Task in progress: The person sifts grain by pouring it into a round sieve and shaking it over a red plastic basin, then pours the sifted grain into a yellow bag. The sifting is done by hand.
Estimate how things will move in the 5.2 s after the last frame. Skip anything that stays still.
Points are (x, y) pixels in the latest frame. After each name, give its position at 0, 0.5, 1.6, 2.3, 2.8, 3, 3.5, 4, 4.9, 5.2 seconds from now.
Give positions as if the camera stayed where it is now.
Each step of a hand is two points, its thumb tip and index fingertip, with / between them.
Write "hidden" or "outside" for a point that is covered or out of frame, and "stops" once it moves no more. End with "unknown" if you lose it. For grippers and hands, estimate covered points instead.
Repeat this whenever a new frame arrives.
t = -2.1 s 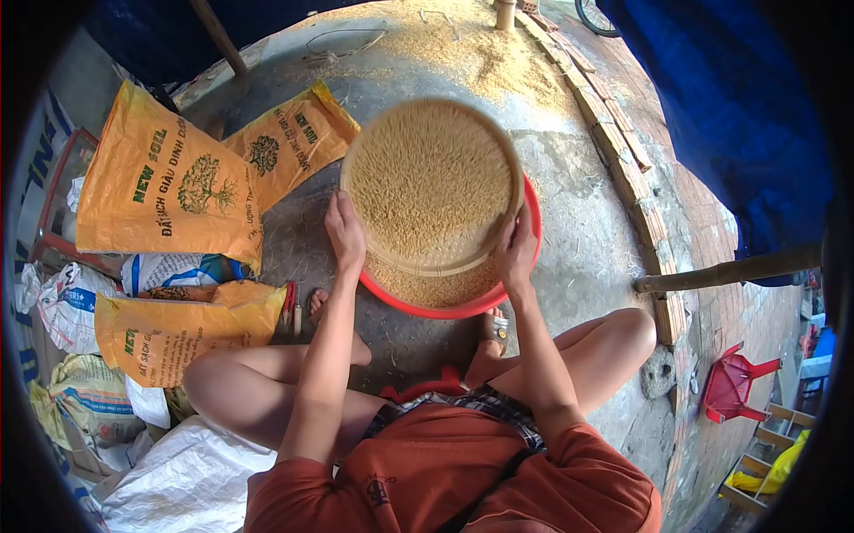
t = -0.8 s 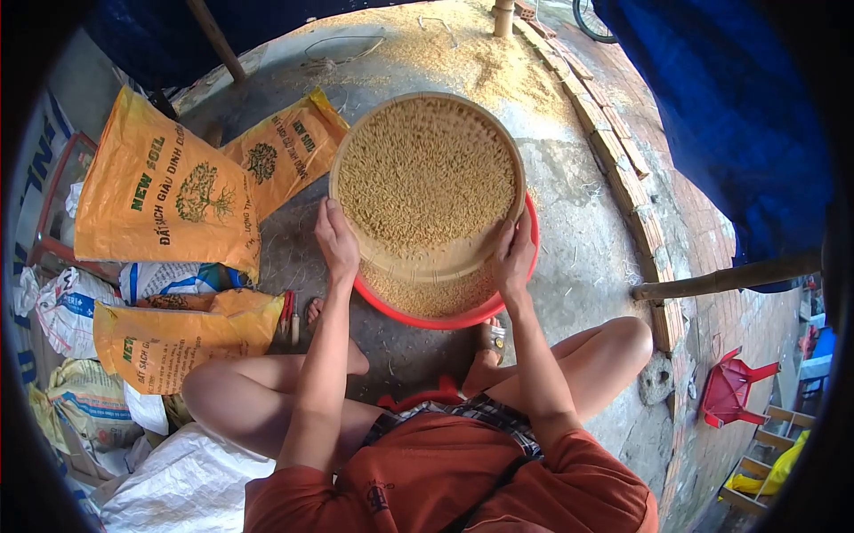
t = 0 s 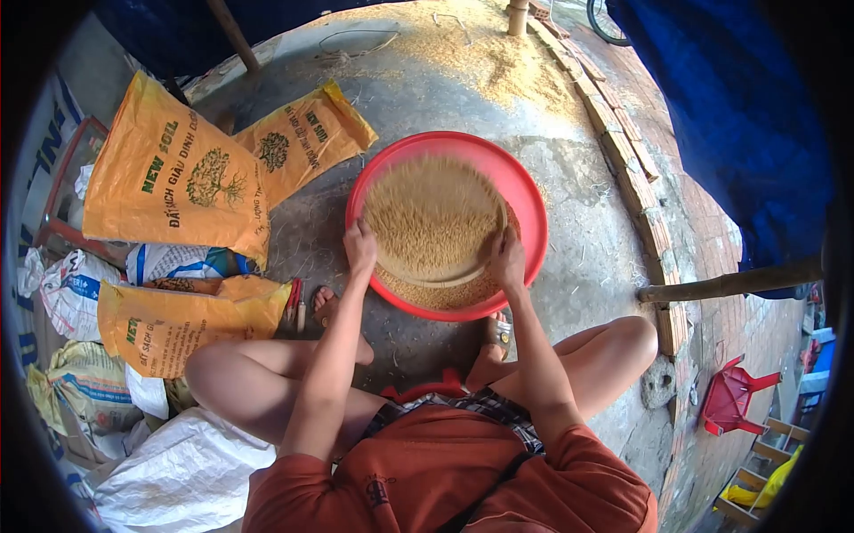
round woven sieve: (435, 227) (436, 179) (442, 218) (431, 229) (441, 183) (436, 226) (440, 178) (438, 196) (431, 233) (434, 209)
left hand: (361, 218)/(363, 221) (350, 191)/(357, 191) (372, 210)/(372, 218) (361, 211)/(364, 222) (348, 190)/(359, 192) (362, 218)/(365, 219) (344, 187)/(354, 187) (352, 194)/(361, 196) (359, 224)/(362, 228) (355, 207)/(361, 215)
right hand: (500, 235)/(503, 231) (515, 213)/(522, 196) (510, 235)/(513, 238) (494, 244)/(494, 249) (516, 223)/(520, 214) (501, 239)/(506, 231) (520, 220)/(532, 203) (517, 223)/(519, 211) (496, 239)/(498, 237) (506, 229)/(509, 227)

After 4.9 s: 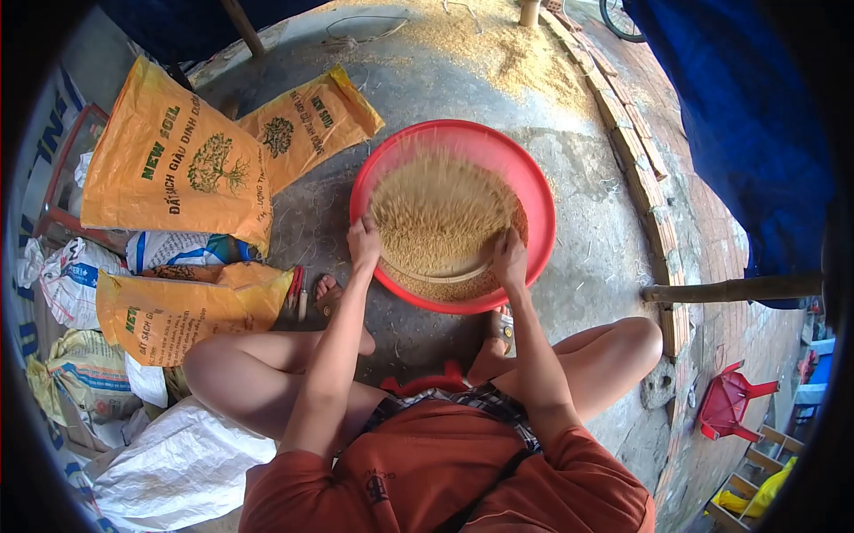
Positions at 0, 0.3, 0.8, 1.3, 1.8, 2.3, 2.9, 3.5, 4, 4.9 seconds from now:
round woven sieve: (438, 224) (442, 200) (439, 228) (441, 217) (446, 164) (451, 183) (451, 202) (428, 216) (447, 190) (444, 206)
left hand: (364, 212)/(367, 217) (360, 195)/(366, 203) (367, 217)/(370, 228) (366, 206)/(368, 210) (354, 173)/(362, 177) (365, 181)/(374, 185) (376, 196)/(378, 200) (356, 201)/(362, 209) (362, 186)/(370, 187) (368, 200)/(371, 203)
right hand: (504, 233)/(506, 230) (515, 223)/(518, 221) (505, 238)/(508, 235) (510, 229)/(514, 221) (526, 205)/(538, 187) (527, 220)/(533, 207) (521, 230)/(527, 223) (498, 232)/(500, 232) (519, 227)/(525, 216) (515, 228)/(523, 213)

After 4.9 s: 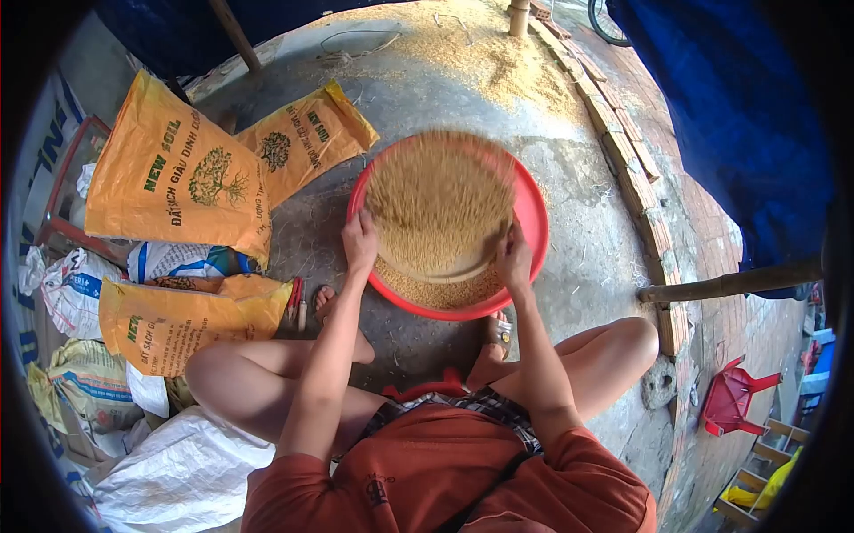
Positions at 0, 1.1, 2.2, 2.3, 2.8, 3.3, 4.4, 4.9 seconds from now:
round woven sieve: (438, 215) (444, 167) (435, 224) (434, 195) (434, 238) (437, 241) (440, 244) (435, 221)
left hand: (364, 210)/(367, 213) (346, 179)/(357, 186) (359, 214)/(362, 222) (350, 195)/(358, 202) (365, 228)/(366, 238) (371, 228)/(371, 236) (375, 229)/(375, 235) (363, 211)/(364, 214)
right hand: (507, 234)/(515, 219) (529, 215)/(539, 193) (500, 241)/(504, 232) (510, 226)/(517, 212) (496, 251)/(501, 245) (499, 255)/(505, 248) (499, 257)/(506, 256) (498, 234)/(504, 227)

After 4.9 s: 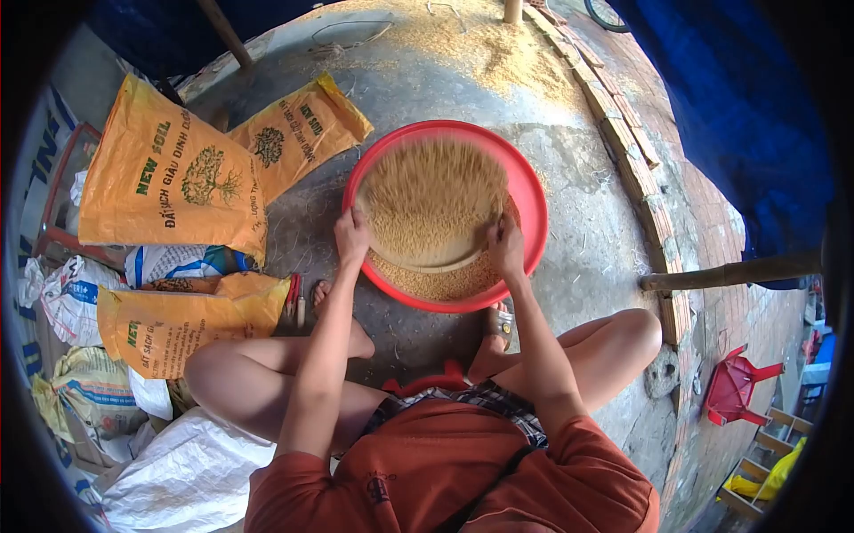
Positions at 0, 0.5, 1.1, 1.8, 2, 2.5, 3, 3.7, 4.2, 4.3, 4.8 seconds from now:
round woven sieve: (431, 212) (432, 161) (432, 149) (424, 152) (426, 205) (436, 157) (437, 168) (439, 206) (429, 220) (429, 223) (430, 208)
left hand: (357, 205)/(359, 207) (340, 172)/(347, 169) (338, 169)/(346, 177) (329, 172)/(338, 180) (352, 203)/(354, 209) (340, 173)/(345, 175) (348, 179)/(355, 184) (366, 197)/(366, 203) (357, 214)/(360, 222) (358, 211)/(358, 219) (359, 211)/(361, 214)
right hand: (496, 224)/(502, 217) (517, 195)/(528, 175) (524, 191)/(533, 168) (511, 195)/(513, 177) (496, 221)/(499, 209) (521, 198)/(529, 179) (517, 212)/(525, 195) (502, 229)/(509, 229) (491, 232)/(497, 231) (490, 237)/(496, 236) (496, 230)/(508, 215)

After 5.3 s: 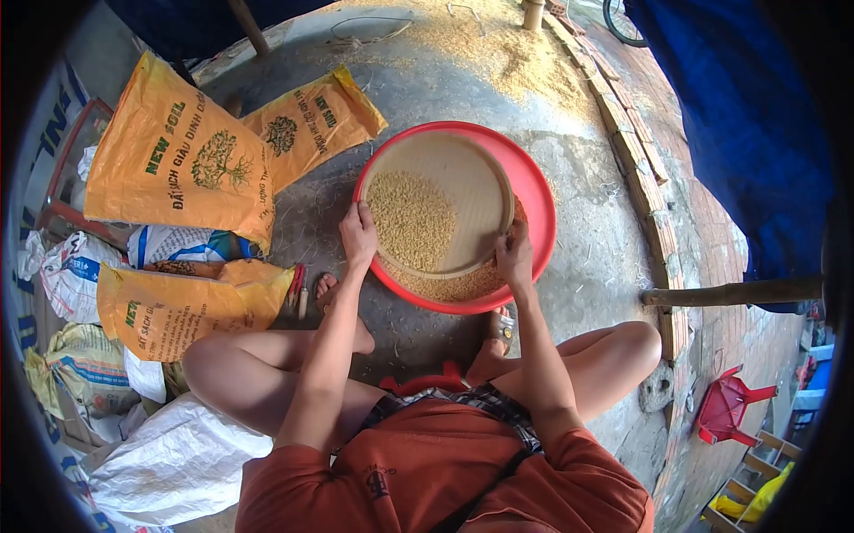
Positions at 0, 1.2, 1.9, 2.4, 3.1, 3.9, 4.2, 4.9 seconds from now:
round woven sieve: (436, 205) (440, 191) (445, 195) (450, 158) (265, 83) (212, 87) (202, 81) (488, 140)
yellow New Soil bag: (185, 156) (185, 156) (185, 163) (240, 130) (244, 148) (239, 154) (240, 144) (177, 177)
left hand: (362, 202)/(365, 206) (323, 136)/(312, 133) (109, 163)/(105, 160) (272, 146)/(267, 151) (282, 193)/(288, 166) (261, 179)/(265, 178) (244, 173)/(247, 168) (89, 179)/(83, 177)
right hand: (502, 236)/(512, 224) (490, 226)/(482, 224) (494, 229)/(482, 227) (509, 201)/(495, 198) (342, 60)/(337, 81) (256, 103)/(273, 90) (257, 97)/(267, 80) (518, 160)/(515, 167)

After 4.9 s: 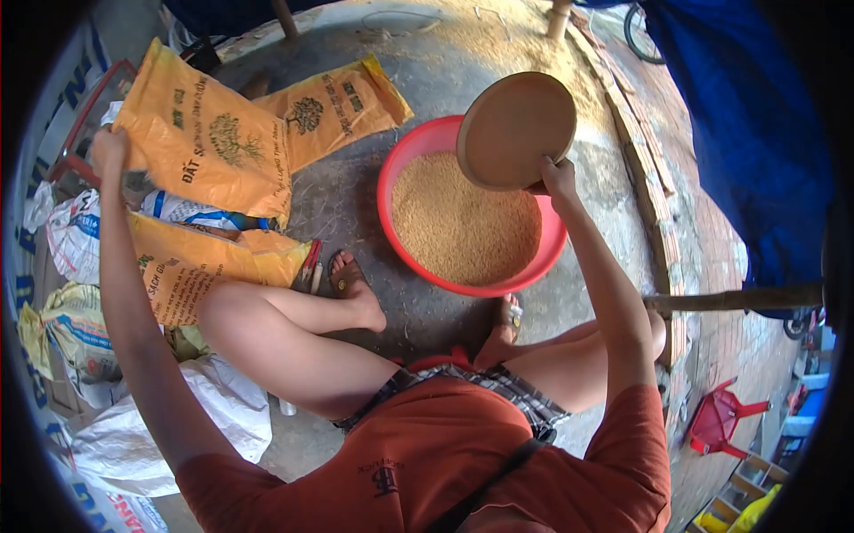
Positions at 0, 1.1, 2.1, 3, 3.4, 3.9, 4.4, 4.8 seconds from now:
round woven sieve: (516, 132) (487, 169) (472, 214) (464, 187) (466, 180) (467, 184) (461, 195) (481, 139)
yellow New Soil bag: (204, 140) (215, 126) stops
left hand: (118, 126)/(111, 124) (392, 209)/(369, 190) (389, 198)/(372, 187) (397, 166)/(402, 171) (402, 179)/(399, 173) (402, 170)/(400, 171) (396, 180)/(395, 187) (398, 141)/(399, 144)
right hand: (543, 152)/(539, 159) (506, 197)/(507, 197) (498, 241)/(492, 246) (520, 200)/(510, 208) (521, 192)/(527, 196) (522, 207)/(525, 211) (519, 212)/(520, 219) (547, 185)/(551, 175)

